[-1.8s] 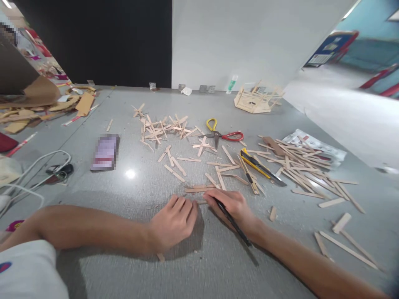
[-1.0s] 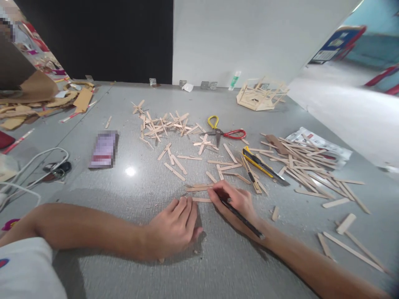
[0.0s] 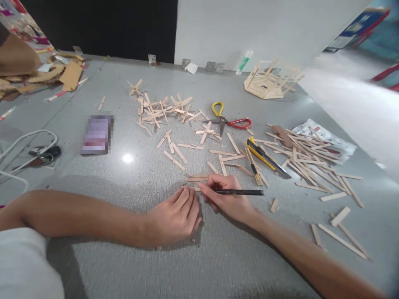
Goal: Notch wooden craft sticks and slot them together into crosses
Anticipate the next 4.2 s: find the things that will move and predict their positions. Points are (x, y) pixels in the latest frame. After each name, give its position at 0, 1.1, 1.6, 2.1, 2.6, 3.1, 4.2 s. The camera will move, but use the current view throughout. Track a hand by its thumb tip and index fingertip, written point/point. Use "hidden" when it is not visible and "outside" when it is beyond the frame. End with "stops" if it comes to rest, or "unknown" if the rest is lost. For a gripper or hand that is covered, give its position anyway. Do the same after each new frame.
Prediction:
left hand: (202, 217)/(198, 197) (200, 222)/(200, 209) (198, 216)/(195, 197) stops

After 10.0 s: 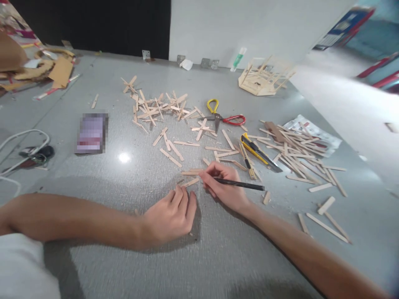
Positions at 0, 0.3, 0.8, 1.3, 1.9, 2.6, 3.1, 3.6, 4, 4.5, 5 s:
black pen: (237, 184) (234, 190) (221, 189) (212, 177) (193, 164) stops
short wooden craft stick: (190, 183) (189, 184) (191, 200) (199, 204) (201, 185) (207, 192) (199, 195) (188, 205) (198, 199) (207, 190) (207, 190)
slim gold and black craft knife: (247, 161) (247, 161) (247, 161) (247, 161) (247, 161) (247, 161) (248, 163) (268, 165) (314, 176) (253, 196) (230, 167)
left hand: (189, 204)/(190, 194) (179, 197)/(186, 190) (172, 207)/(179, 197) (147, 239)/(182, 205) (191, 195)/(191, 201) (195, 199)/(195, 206) (192, 206)/(197, 202) (191, 206)/(197, 204) (194, 192)/(197, 193) (197, 212)/(213, 199) (200, 210)/(211, 196)
right hand: (198, 172)/(206, 181) (198, 173)/(202, 177) (198, 174)/(196, 170) (218, 164)/(204, 152) (219, 168)/(201, 155) unknown

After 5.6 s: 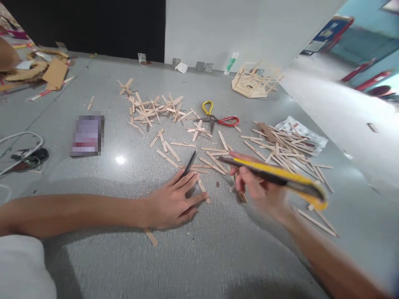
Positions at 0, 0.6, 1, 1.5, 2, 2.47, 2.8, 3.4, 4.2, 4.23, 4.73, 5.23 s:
large yellow utility knife: (277, 176) (251, 195) (237, 195) (236, 194) (235, 195) (235, 190) (234, 193) (239, 197) (236, 194) (236, 194) (234, 200) (242, 195)
left hand: (196, 210)/(208, 196) (195, 208)/(207, 194) (195, 205)/(207, 194) (194, 205)/(209, 193) (195, 207)/(208, 192) (196, 208)/(208, 190) stops
right hand: (239, 166)/(230, 164) (214, 177)/(213, 184) (206, 178)/(212, 183) (206, 179)/(214, 191) (205, 179)/(214, 192) (202, 178)/(212, 190) (203, 178)/(214, 192) (206, 178)/(217, 194) (204, 177)/(212, 190) (204, 177)/(212, 190) (203, 177)/(215, 193) (204, 176)/(213, 190)

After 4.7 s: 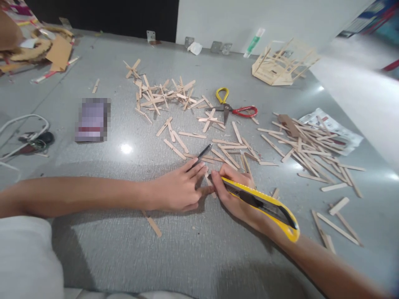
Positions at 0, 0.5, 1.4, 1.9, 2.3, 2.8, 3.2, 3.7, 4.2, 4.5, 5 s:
large yellow utility knife: (259, 202) (263, 195) (260, 199) (261, 192) (260, 199) (267, 194) (275, 191) (269, 196) (261, 206) (263, 204) (266, 198)

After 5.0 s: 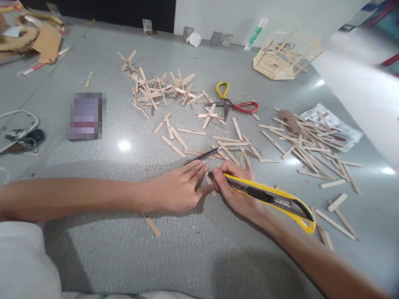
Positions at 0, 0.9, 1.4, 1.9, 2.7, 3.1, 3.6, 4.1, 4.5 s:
short wooden craft stick: (211, 184) (210, 183) (210, 183) (211, 183) (210, 184) (210, 184) (200, 190) (214, 179) (229, 181)
large yellow utility knife: (267, 196) (263, 203) (264, 195) (266, 193) (264, 202) (266, 199) (278, 190) (260, 218) (357, 244)
left hand: (197, 195)/(217, 180) (197, 191)/(211, 177) (197, 196)/(212, 179) (197, 195)/(216, 179) (198, 193)/(213, 180) (197, 194)/(214, 181) (203, 189)/(203, 184) (215, 175)/(199, 180) (228, 186)/(227, 172)
right hand: (214, 169)/(222, 185) (212, 171)/(225, 187) (212, 170)/(222, 187) (213, 168)/(222, 185) (211, 171)/(223, 189) (213, 170)/(223, 188) (223, 163)/(229, 176) (215, 178)/(212, 184) (239, 187)/(239, 215)

